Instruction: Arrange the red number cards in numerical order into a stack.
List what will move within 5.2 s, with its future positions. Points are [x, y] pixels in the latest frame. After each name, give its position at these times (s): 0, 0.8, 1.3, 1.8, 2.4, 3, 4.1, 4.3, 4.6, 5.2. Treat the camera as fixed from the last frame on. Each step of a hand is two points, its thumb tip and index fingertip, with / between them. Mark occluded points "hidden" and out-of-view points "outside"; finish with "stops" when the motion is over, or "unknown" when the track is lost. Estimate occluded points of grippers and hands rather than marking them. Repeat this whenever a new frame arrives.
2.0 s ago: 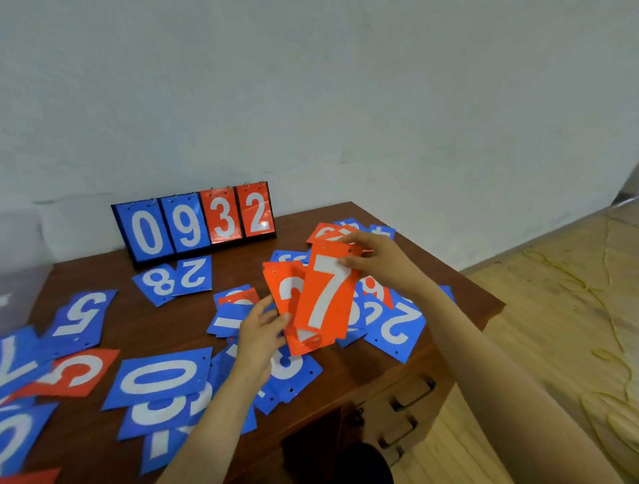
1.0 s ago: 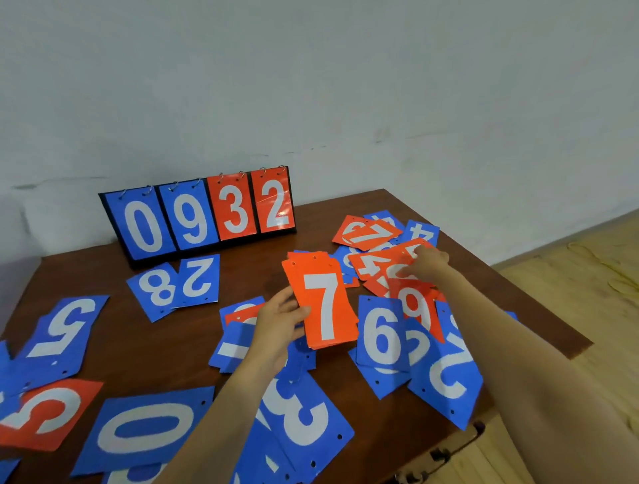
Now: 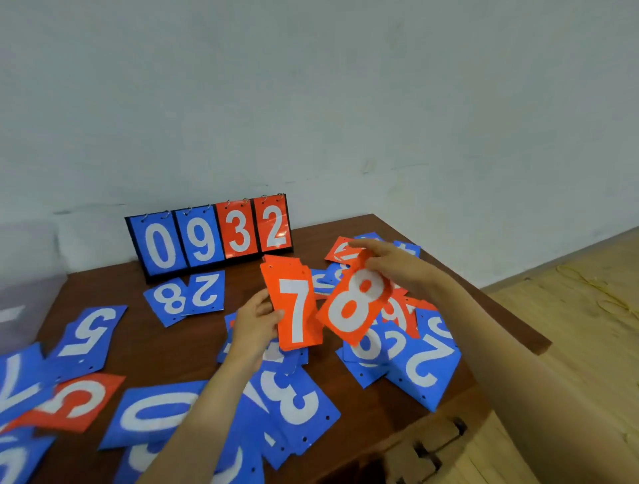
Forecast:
stack of red number cards: [293, 302] [313, 318] [329, 292] [332, 294] [303, 298] [317, 305] [310, 294] [313, 295] [335, 301] [337, 291]
red 8 card: [354, 298] [315, 320] [331, 295] [334, 298] [306, 298] hidden hidden hidden hidden hidden
red 4 card: [365, 279] [365, 279] [365, 279] [389, 267] [337, 302] [321, 310] [313, 300] [315, 301] hidden hidden
red 4 card: hidden hidden hidden [358, 274] [359, 275] [361, 277] [373, 258] [348, 292] [339, 305] [340, 295]
left hand: [287, 306]/[279, 284] [300, 324]/[295, 300] [321, 295]/[312, 280] [324, 298]/[313, 282] [305, 306]/[298, 282] [304, 309]/[302, 290] [301, 294]/[291, 276] [309, 298]/[304, 278] [323, 303]/[317, 283] [326, 291]/[318, 276]
right hand: [367, 261]/[350, 241] [316, 283]/[323, 254] [392, 282]/[417, 271] [407, 255]/[404, 253] [353, 265]/[356, 259] [358, 280]/[368, 269] [392, 230]/[390, 222] [361, 257]/[363, 251] [349, 268]/[355, 265] [393, 266]/[428, 257]

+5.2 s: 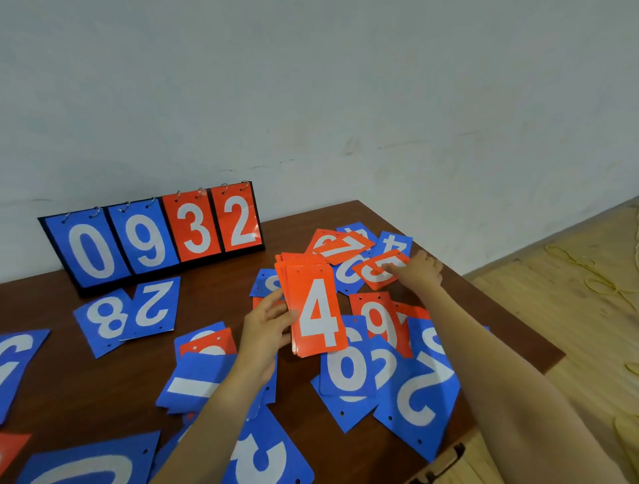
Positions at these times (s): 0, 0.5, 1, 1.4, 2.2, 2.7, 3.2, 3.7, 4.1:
stack of red number cards: [313, 304] [319, 306] [319, 311] [322, 310] [235, 347] [265, 375] [314, 342] [308, 337] [287, 339]
red 4 card: [316, 309] [322, 311] [324, 317] [326, 315] [241, 357] hidden hidden hidden hidden
small red 5 card: [380, 269] [381, 270] [376, 278] [374, 279] [303, 329] [282, 388] [322, 357] [314, 347] [294, 353]
red 9 card: [379, 320] [379, 320] [379, 320] [379, 320] [379, 320] [379, 320] [379, 320] [381, 319] [374, 279]
left hand: [299, 307]/[289, 285] [306, 307]/[295, 284] [307, 312]/[295, 291] [309, 309]/[298, 288] [221, 353]/[209, 320] [248, 379]/[240, 340] [302, 344]/[291, 311] [292, 339]/[281, 311] [272, 343]/[260, 314]
right hand: [380, 265]/[421, 252] [378, 271]/[406, 262] [374, 287]/[412, 261] [384, 274]/[400, 260] [336, 277]/[330, 273] [292, 325]/[304, 326] [357, 293]/[368, 290] [368, 311]/[391, 284] [394, 252]/[396, 251]

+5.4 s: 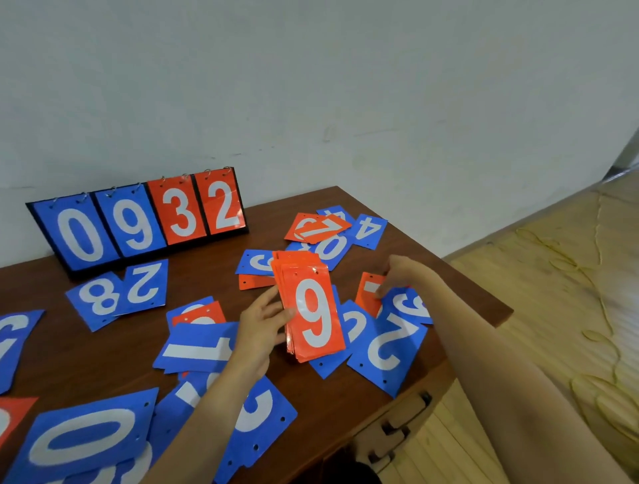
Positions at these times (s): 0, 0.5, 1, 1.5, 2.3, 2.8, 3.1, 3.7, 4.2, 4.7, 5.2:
stack of red number cards: [308, 305] [304, 305] [298, 303] [266, 294] [164, 311] [183, 319] [184, 330] [171, 334] [215, 328] [226, 322] [186, 312]
red 9 card: [313, 311] [310, 311] [303, 309] [275, 301] [175, 318] hidden hidden hidden hidden hidden hidden
red 7 card: [371, 292] [356, 266] [359, 224] [333, 252] [248, 268] [188, 341] [184, 344] [173, 348] hidden hidden hidden
red 6 card: hidden hidden [352, 253] [319, 274] [269, 344] [269, 344] [269, 344] [277, 331] [212, 364] [218, 338] [180, 316]
blue 9 card: [410, 304] [399, 288] [389, 278] [385, 305] stops
left hand: [296, 303]/[284, 282] [292, 303]/[281, 282] [285, 303]/[271, 282] [255, 300]/[240, 276] [153, 322]/[124, 300] [170, 328]/[152, 293] [165, 336]/[149, 306] [153, 341]/[133, 311] [201, 330]/[189, 293] [209, 327]/[194, 298] [173, 315]/[156, 297]
right hand: [374, 298]/[388, 272] [361, 258]/[368, 255] [389, 218]/[385, 220] [344, 261]/[344, 255] [289, 238]/[280, 231] [206, 276]/[213, 267] [248, 287]/[260, 262] [300, 297]/[290, 291] [214, 299]/[197, 270] [234, 300]/[235, 274] [255, 279]/[258, 261]

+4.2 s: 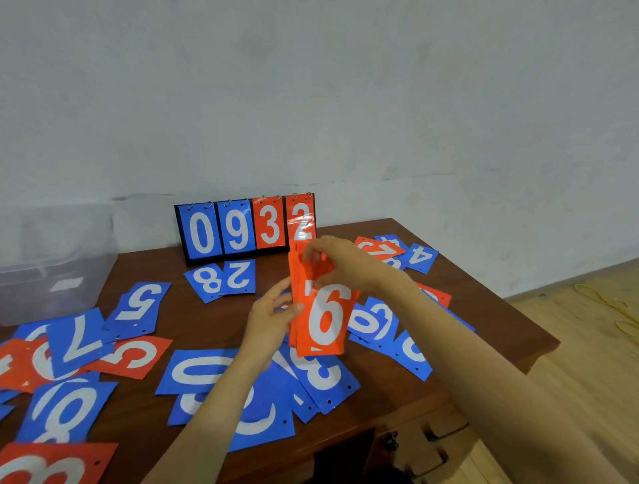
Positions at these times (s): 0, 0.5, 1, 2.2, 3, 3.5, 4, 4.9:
stack of red number cards: [312, 302] [315, 302] [279, 295] [286, 290] [352, 294] [345, 294] [341, 293] [312, 293]
red 6 card: [327, 311] [321, 303] [286, 291] [293, 292] hidden hidden hidden hidden
red 5 card: [324, 283] [323, 282] [322, 282] [350, 266] [360, 298] [352, 297] [349, 297] hidden
red 8 card: [432, 295] [432, 295] [432, 295] [432, 295] [408, 285] [404, 284] [389, 241] [324, 294]
left hand: [303, 300]/[295, 275] [303, 303]/[293, 281] [271, 295]/[258, 281] [278, 289]/[265, 271] [341, 293]/[332, 276] [335, 291]/[327, 276] [332, 291]/[321, 276] [303, 294]/[289, 275]
right hand: [314, 281]/[304, 259] [320, 288]/[321, 270] [327, 281]/[329, 268] [364, 230]/[365, 232] [402, 284]/[421, 277] [390, 283]/[398, 270] [403, 239]/[398, 237] [336, 308]/[337, 280]

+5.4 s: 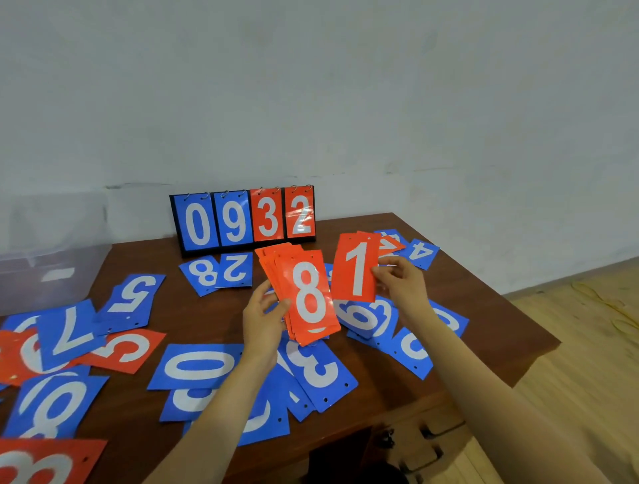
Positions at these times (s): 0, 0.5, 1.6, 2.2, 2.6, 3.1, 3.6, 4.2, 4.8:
stack of red number cards: [300, 293] [302, 291] [318, 255] [319, 276] [302, 278] [291, 301] [287, 315] [278, 315] [234, 325]
red 1 card: [355, 266] [325, 288] [324, 255] [326, 276] hidden hidden hidden hidden hidden
small red 7 card: [387, 245] [387, 245] [364, 232] [362, 247] [310, 262] [289, 293] [288, 306] [277, 307] hidden
small red 6 card: [362, 241] [362, 241] [360, 233] [355, 280] [351, 282] [347, 285] [350, 284] [338, 259] [244, 320]
left hand: [292, 295]/[277, 276] [295, 292]/[280, 277] [311, 252]/[301, 240] [311, 272]/[300, 259] [293, 278]/[289, 264] [276, 299]/[265, 285] [272, 309]/[259, 293] [262, 310]/[254, 292] [218, 322]/[204, 304]
right hand: [373, 266]/[375, 261] [343, 282]/[345, 280] [369, 241]/[366, 246] [363, 246]/[360, 242] [317, 296]/[310, 284] [340, 281]/[362, 267] [338, 293]/[372, 279] [355, 257]/[355, 254] [265, 309]/[270, 306]

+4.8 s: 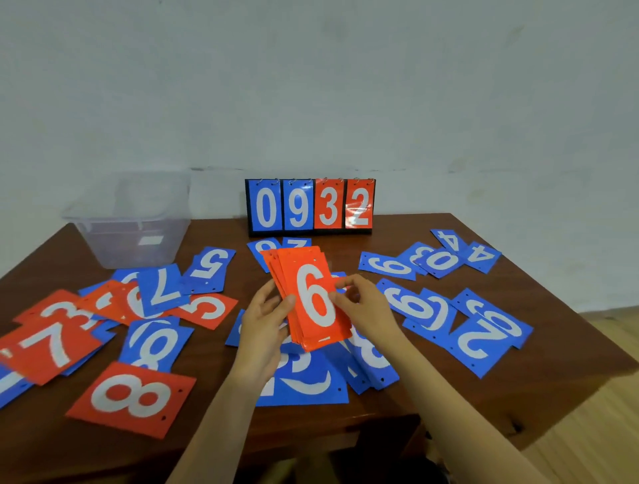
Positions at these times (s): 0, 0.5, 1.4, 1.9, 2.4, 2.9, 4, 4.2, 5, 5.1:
stack of red number cards: [308, 297] [274, 304] [292, 299] [317, 293] [301, 287] [272, 288] [275, 310] [276, 309] [238, 311] [227, 315]
small red 6 card: [316, 294] [281, 301] [298, 296] [324, 291] [303, 280] hidden hidden hidden hidden hidden
red 3 card: hidden [332, 282] [382, 264] [393, 249] [332, 306] [283, 306] [278, 317] [279, 314] [243, 312] [233, 316]
blue 1 card: [348, 307] [348, 307] [355, 284] stops
left hand: [295, 292]/[281, 276] [266, 301]/[252, 285] [283, 294]/[268, 280] [310, 289]/[298, 272] [294, 289]/[282, 267] [260, 305]/[250, 284] [269, 316]/[252, 270] [272, 319]/[248, 275] [154, 397]/[132, 357] [141, 412]/[142, 359]
right hand: [333, 288]/[336, 286] [329, 276]/[349, 271] [389, 258]/[394, 258] [417, 253]/[435, 219] [334, 277]/[348, 266] [280, 280]/[285, 269] [277, 305]/[289, 261] [281, 318]/[293, 290] [245, 310]/[252, 292] [234, 315]/[242, 295]

